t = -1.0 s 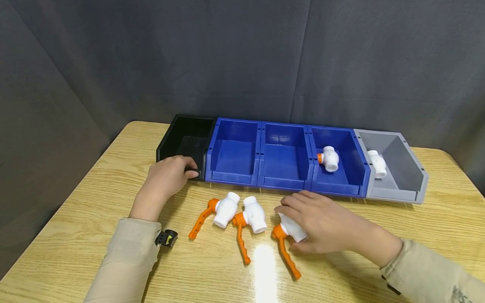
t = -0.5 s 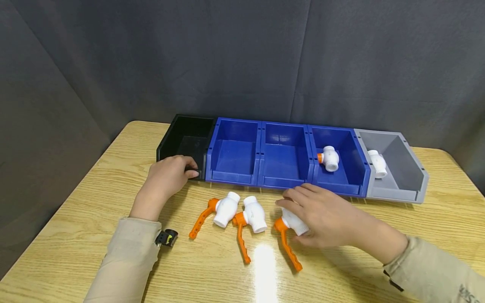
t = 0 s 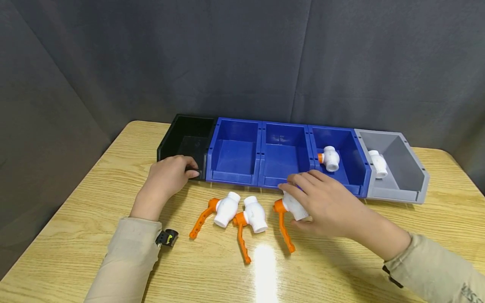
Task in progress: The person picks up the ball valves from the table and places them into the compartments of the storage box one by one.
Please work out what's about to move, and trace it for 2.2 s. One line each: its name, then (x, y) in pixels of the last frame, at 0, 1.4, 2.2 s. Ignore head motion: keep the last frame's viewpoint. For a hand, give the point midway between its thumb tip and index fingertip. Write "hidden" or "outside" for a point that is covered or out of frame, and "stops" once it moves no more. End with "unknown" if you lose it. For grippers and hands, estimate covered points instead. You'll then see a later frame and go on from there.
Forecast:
white ball valve with orange handle: (292, 205) (295, 164) hidden
right hand: (285, 201) (289, 164) unknown

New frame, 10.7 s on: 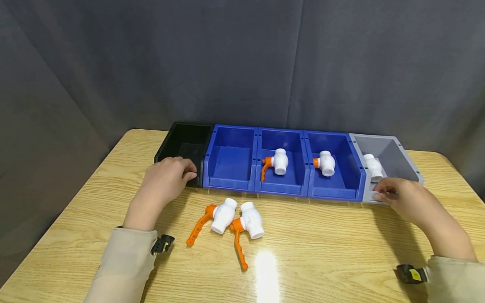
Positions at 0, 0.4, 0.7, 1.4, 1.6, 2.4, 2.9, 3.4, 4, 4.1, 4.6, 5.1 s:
white ball valve with orange handle: (249, 221) (249, 221) (249, 221) (249, 221) (249, 221) (249, 221) (249, 221) (251, 222) (251, 223) (251, 223) (255, 226) (260, 218)
left hand: (198, 173) (206, 170) (217, 175) (248, 201) (253, 206) (259, 216) (259, 219) (259, 219) (259, 221) (259, 222) (263, 224) (268, 217)

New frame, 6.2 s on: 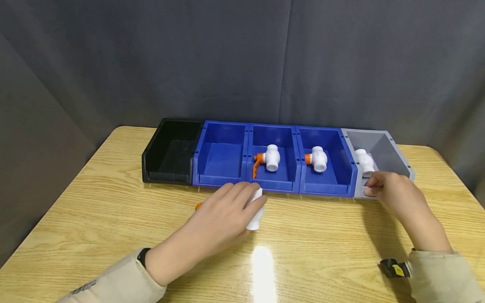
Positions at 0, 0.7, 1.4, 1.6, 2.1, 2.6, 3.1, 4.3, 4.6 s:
white ball valve with orange handle: (252, 210) (236, 194) (234, 174) (236, 166) (233, 151) (231, 143) (227, 146) (227, 155) (226, 156)
left hand: (257, 206) (240, 186) (239, 167) (241, 166) (238, 155) (237, 149) (234, 148) (234, 156) (234, 157)

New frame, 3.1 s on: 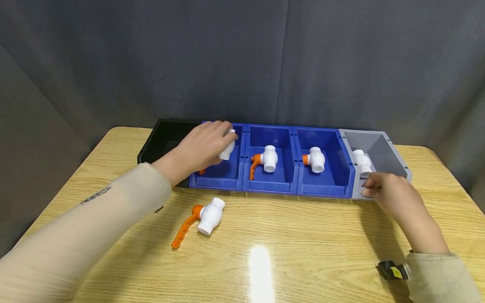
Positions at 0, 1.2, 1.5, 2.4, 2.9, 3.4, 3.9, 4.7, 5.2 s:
white ball valve with orange handle: (224, 146) (224, 156) (224, 157) (222, 157) stops
left hand: (231, 149) (231, 157) (231, 158) (228, 156) (229, 159) (225, 161) (222, 174) (225, 204) (223, 216)

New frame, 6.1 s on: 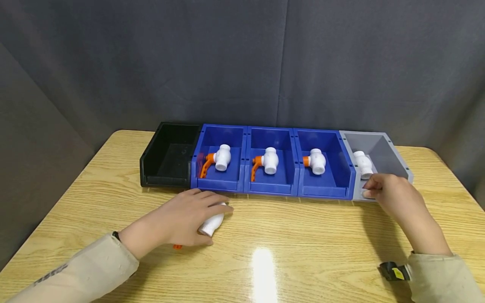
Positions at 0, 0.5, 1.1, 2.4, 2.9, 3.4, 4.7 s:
white ball valve with orange handle: (209, 219) (211, 219) (210, 220) (181, 211) (173, 207) (171, 198) (170, 161)
left hand: (227, 221) (224, 224) (223, 224) (197, 214) (191, 209) (187, 200) (186, 166)

